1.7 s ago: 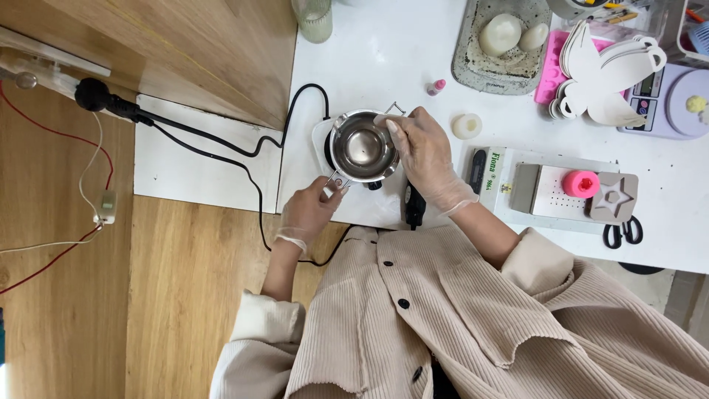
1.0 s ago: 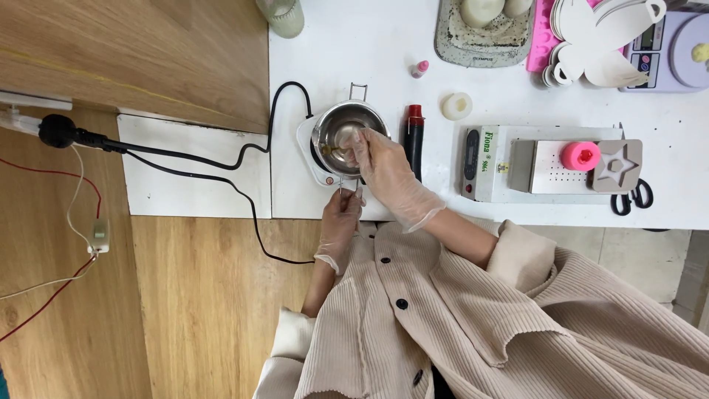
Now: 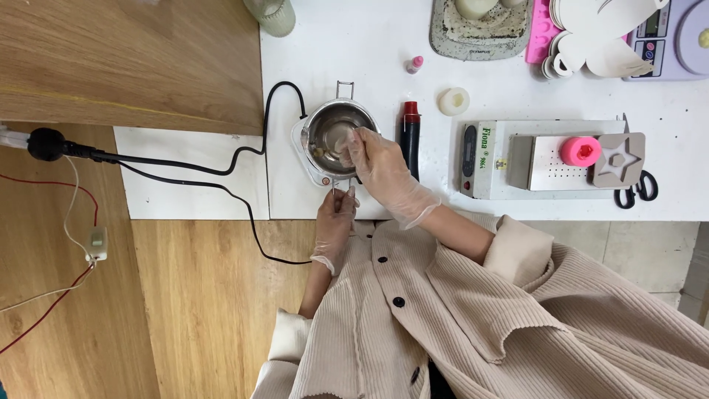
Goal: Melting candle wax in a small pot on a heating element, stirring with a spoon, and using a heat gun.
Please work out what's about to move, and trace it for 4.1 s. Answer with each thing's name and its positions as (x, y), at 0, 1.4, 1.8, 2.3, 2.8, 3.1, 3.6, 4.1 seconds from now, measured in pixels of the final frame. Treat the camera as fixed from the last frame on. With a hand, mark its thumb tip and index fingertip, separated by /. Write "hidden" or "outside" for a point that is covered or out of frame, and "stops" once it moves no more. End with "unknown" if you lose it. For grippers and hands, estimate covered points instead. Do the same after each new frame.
small gold stirring spoon: (337, 150) (330, 152) (329, 149) (334, 151) (329, 162) (327, 161) (322, 156) (320, 161)
right hand: (344, 138)/(345, 147) (339, 154)/(341, 149) (339, 149)/(341, 144) (342, 152)/(342, 149) (344, 174)/(341, 163) (339, 178)/(338, 163) stops

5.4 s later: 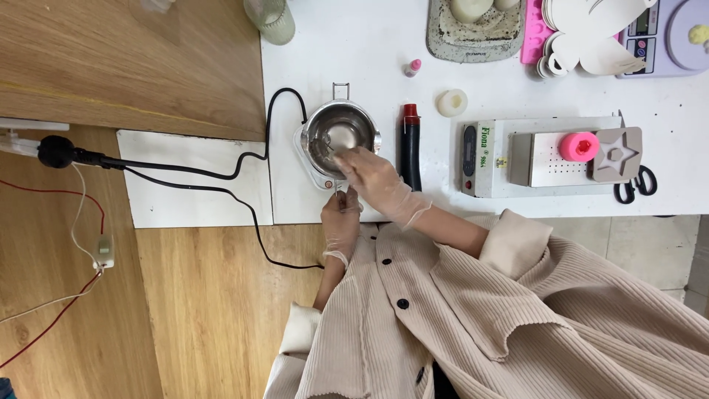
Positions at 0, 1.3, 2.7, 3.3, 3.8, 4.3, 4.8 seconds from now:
small gold stirring spoon: (332, 151) (340, 145) (343, 136) (342, 135) (344, 139) (350, 135) (350, 129)
left hand: (353, 191)/(356, 202) (352, 185)/(354, 207) (352, 183)/(353, 206) (353, 183)/(353, 206) (354, 181)/(354, 207) (351, 181)/(354, 205) (341, 187)/(333, 209)
right hand: (340, 164)/(338, 153) (361, 159)/(347, 145) (359, 151)/(354, 136) (352, 146)/(355, 139) (352, 144)/(355, 139) (354, 139)/(364, 141) (368, 139)/(369, 128)

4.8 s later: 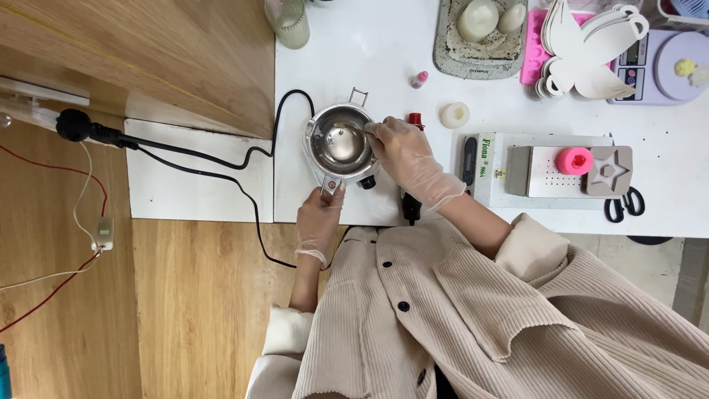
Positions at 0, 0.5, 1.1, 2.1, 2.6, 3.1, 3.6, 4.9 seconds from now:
left hand: (343, 185)/(334, 207) (339, 181)/(321, 168) stops
right hand: (373, 138)/(374, 129) (380, 134)/(374, 117) (378, 144)/(369, 122) (363, 132)/(360, 138) (364, 135)/(356, 146) (365, 132)/(356, 144) (368, 132)/(358, 145) (366, 147)/(364, 136)

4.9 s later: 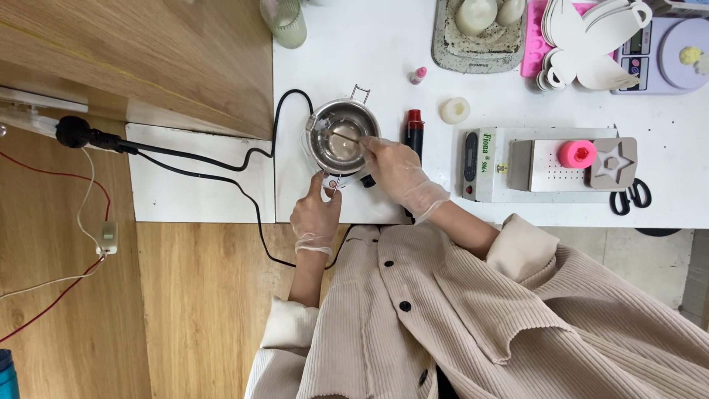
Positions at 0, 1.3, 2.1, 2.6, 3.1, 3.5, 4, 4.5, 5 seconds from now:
small gold stirring spoon: (349, 137) (349, 132) (352, 143) (341, 136) (349, 118) (348, 120) (346, 122) stops
right hand: (364, 149)/(362, 138) (370, 151)/(358, 127) (369, 149)/(358, 135) (362, 147)/(348, 132) (366, 138)/(355, 123) (366, 134)/(359, 118) (365, 137)/(358, 123) stops

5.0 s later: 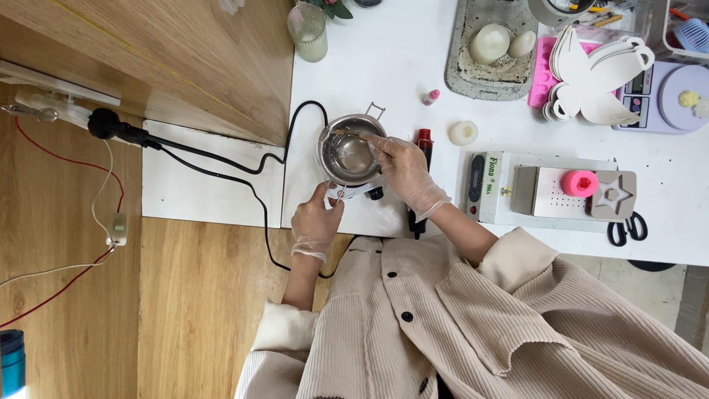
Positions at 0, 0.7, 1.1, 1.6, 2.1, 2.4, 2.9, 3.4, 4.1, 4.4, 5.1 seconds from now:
small gold stirring spoon: (357, 135) (360, 131) (361, 145) (360, 159) (354, 139) (354, 150) (356, 154) (351, 145) (349, 145) (354, 154) (366, 146)
right hand: (373, 151)/(366, 136) (376, 147)/(365, 128) (375, 154)/(362, 137) (373, 161)/(360, 143) (373, 151)/(361, 133) (373, 159)/(361, 143) (374, 162)/(358, 147) (373, 162)/(360, 144) (374, 160)/(361, 144) (367, 162)/(356, 146) (375, 156)/(368, 143)

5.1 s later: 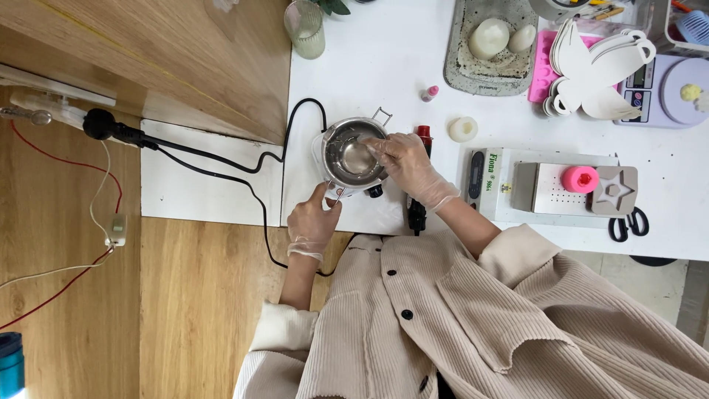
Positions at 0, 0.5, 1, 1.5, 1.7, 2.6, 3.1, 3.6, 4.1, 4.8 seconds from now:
small steel melting pot: (356, 153) (353, 152) (352, 152) (351, 151) (350, 152) (349, 152) (347, 152) (347, 151) (349, 148) (341, 146)
small gold stirring spoon: (363, 144) (362, 144) (363, 148) (361, 139) (356, 152) (348, 152) (340, 142) (345, 159) (345, 152) (345, 142)
right hand: (372, 154)/(365, 141) (370, 153)/(362, 141) (370, 158)/(362, 147) (365, 152)/(358, 141) (369, 155)/(360, 146) (360, 157)/(350, 150) (354, 153)/(352, 147) (359, 163)/(354, 160) (368, 140)/(365, 131) (367, 149)/(355, 136)

